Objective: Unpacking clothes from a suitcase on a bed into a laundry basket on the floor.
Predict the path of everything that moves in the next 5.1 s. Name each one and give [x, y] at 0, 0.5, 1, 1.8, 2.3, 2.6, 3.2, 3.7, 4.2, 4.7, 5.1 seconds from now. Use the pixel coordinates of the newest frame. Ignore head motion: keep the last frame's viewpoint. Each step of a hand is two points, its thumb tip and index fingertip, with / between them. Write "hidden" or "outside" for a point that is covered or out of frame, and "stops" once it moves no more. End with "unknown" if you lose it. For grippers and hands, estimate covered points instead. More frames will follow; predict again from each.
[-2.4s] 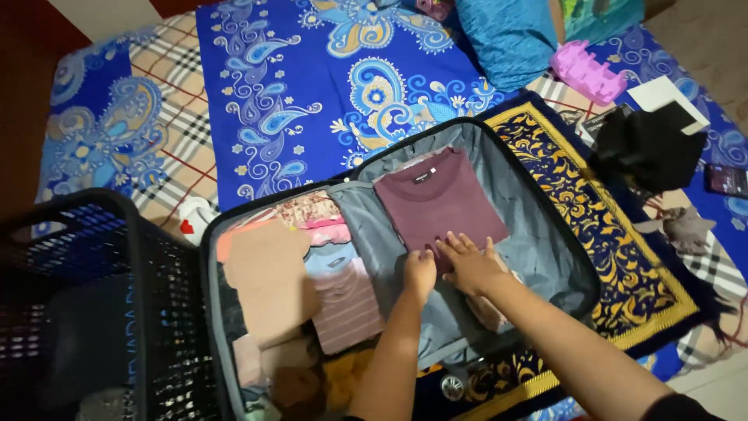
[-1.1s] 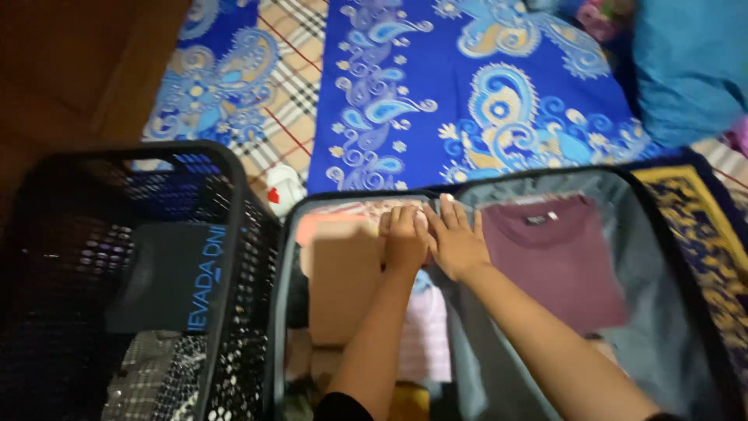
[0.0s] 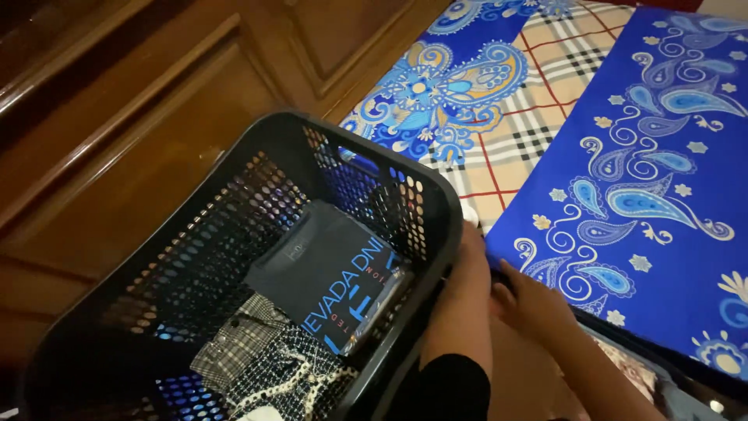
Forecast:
white mug with red print: [469, 215] [498, 230] [530, 239] [542, 281] [542, 308] stops
left hand: [468, 235]/[470, 225] [497, 225]/[490, 223] [535, 243]/[537, 239] [531, 296]/[534, 282] [532, 320]/[525, 280] [558, 344]/[545, 299] outside outside outside outside outside
right hand: [493, 292]/[503, 258] [521, 284]/[534, 256] [558, 293]/[578, 259] [546, 332]/[570, 294] [526, 361]/[557, 315] [538, 386]/[563, 347] outside outside outside outside outside

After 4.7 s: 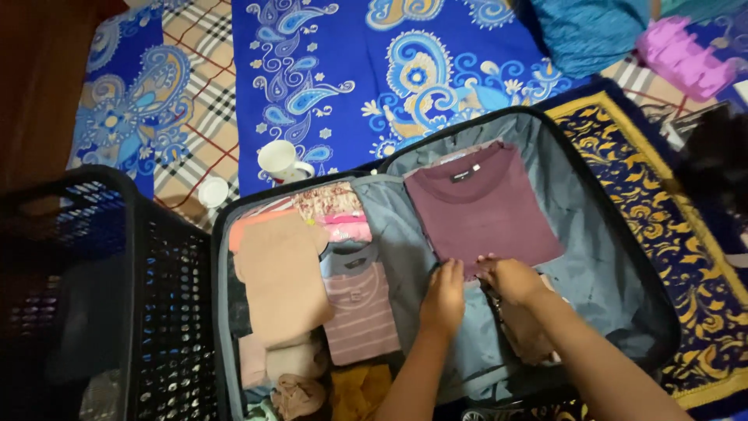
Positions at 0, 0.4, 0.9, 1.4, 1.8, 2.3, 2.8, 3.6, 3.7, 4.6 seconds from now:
folded maroon T-shirt: [483, 214] [463, 214] [461, 246] [398, 263] [261, 356] outside outside [29, 376] [16, 362] [179, 334]
left hand: [457, 282]/[458, 261] [446, 255]/[467, 252] [431, 246]/[439, 216] [353, 334]/[319, 271] outside unknown
right hand: [483, 273]/[480, 264] [461, 263]/[463, 262] [455, 316]/[429, 287] [478, 294]/[424, 283] [248, 409]/[201, 414] outside outside outside outside [194, 334]/[230, 309]

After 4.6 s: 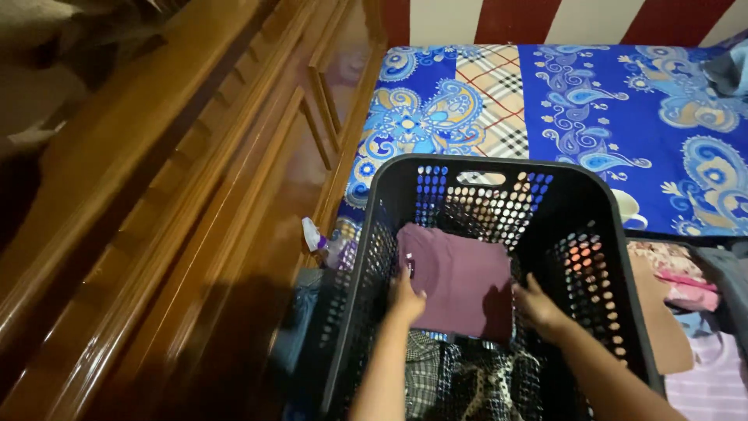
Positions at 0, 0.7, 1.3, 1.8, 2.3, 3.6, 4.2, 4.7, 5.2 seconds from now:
folded maroon T-shirt: [457, 283] [456, 267] [451, 272] [439, 270] stops
left hand: [422, 290]/[403, 261] [420, 297]/[396, 272] [431, 270]/[414, 264] [498, 293]/[482, 280] [729, 400]/[700, 353] outside outside outside outside
right hand: [513, 285]/[530, 279] [510, 302]/[518, 283] [488, 324]/[493, 291] [522, 320]/[518, 290] outside/[741, 383] outside outside outside outside

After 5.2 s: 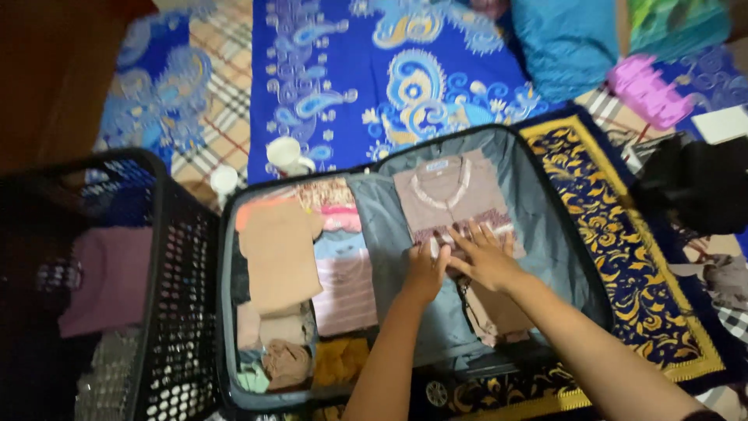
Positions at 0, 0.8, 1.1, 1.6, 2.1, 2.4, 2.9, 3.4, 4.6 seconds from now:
folded dusty-pink embroidered shirt: [456, 207] [465, 208] [456, 195] [445, 213] [404, 168] [368, 198] [285, 273] [214, 369] [54, 264]
left hand: [448, 253]/[435, 244] [451, 255]/[450, 261] [427, 232]/[441, 233] [419, 220]/[452, 212] [383, 223]/[418, 210] [307, 212]/[344, 190] [80, 346]/[132, 291] outside/[69, 413] outside
right hand: [450, 263]/[452, 230] [455, 272]/[447, 236] [455, 228]/[453, 214] [461, 246]/[457, 239] [472, 228]/[456, 200] [474, 187]/[426, 187] [364, 248]/[339, 250] [238, 367]/[242, 346] [30, 291]/[44, 265]

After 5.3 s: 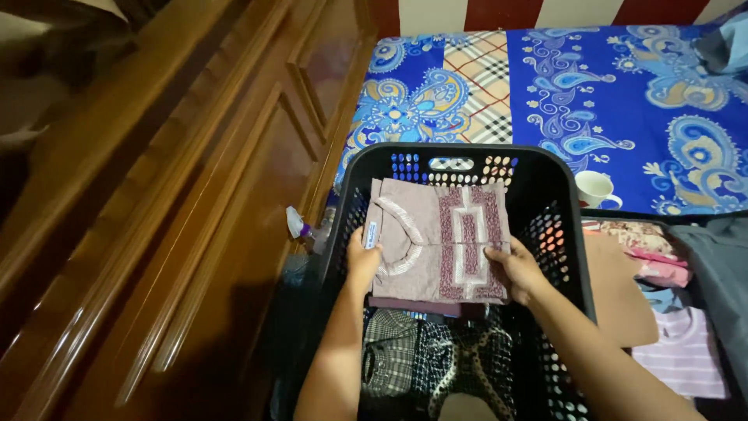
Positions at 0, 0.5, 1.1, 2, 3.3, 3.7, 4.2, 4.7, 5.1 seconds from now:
folded dusty-pink embroidered shirt: [438, 242] [420, 254] [423, 261] stops
folded pink striped and light blue shirts: [680, 345] [680, 345] [680, 345] [680, 345] [680, 345] [680, 345] [680, 345] [680, 345] [661, 343]
left hand: [379, 246]/[371, 227] [415, 279]/[395, 243] [414, 279]/[397, 244] [463, 259]/[443, 246] outside outside [602, 320]/[606, 331] [603, 377]/[608, 374] [636, 372]/[629, 375]
right hand: [486, 250]/[485, 237] [444, 293]/[453, 252] [439, 299]/[441, 265] [466, 271]/[463, 260] outside/[733, 349] outside outside/[724, 309] [672, 377]/[654, 358] [677, 402]/[665, 369]

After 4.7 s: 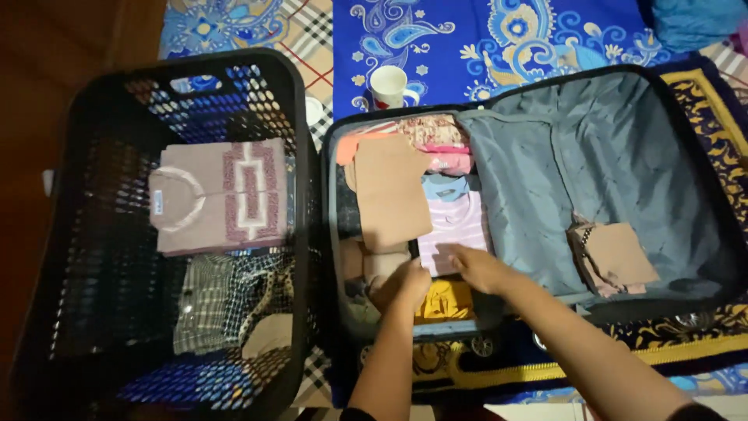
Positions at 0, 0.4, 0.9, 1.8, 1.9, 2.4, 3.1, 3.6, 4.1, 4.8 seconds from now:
folded pink striped and light blue shirts: [452, 227] [452, 226] [453, 223] [430, 198] [414, 196] [313, 201] [213, 239] [236, 262] [251, 275] [258, 292]
left hand: [427, 264]/[432, 260] [441, 255]/[440, 258] [422, 254]/[444, 250] [324, 217]/[369, 158] [302, 224]/[346, 164] [178, 249]/[224, 186] [99, 279]/[126, 245] [152, 292]/[163, 264] [143, 281]/[178, 272] [173, 302]/[206, 300]
right hand: [450, 255]/[444, 241] [451, 276]/[447, 249] [463, 258]/[460, 240] [464, 257]/[484, 208] [461, 252]/[498, 192] [355, 243]/[356, 205] [206, 216]/[214, 209] [213, 263]/[226, 243] [242, 260]/[249, 246] [205, 249]/[217, 257]

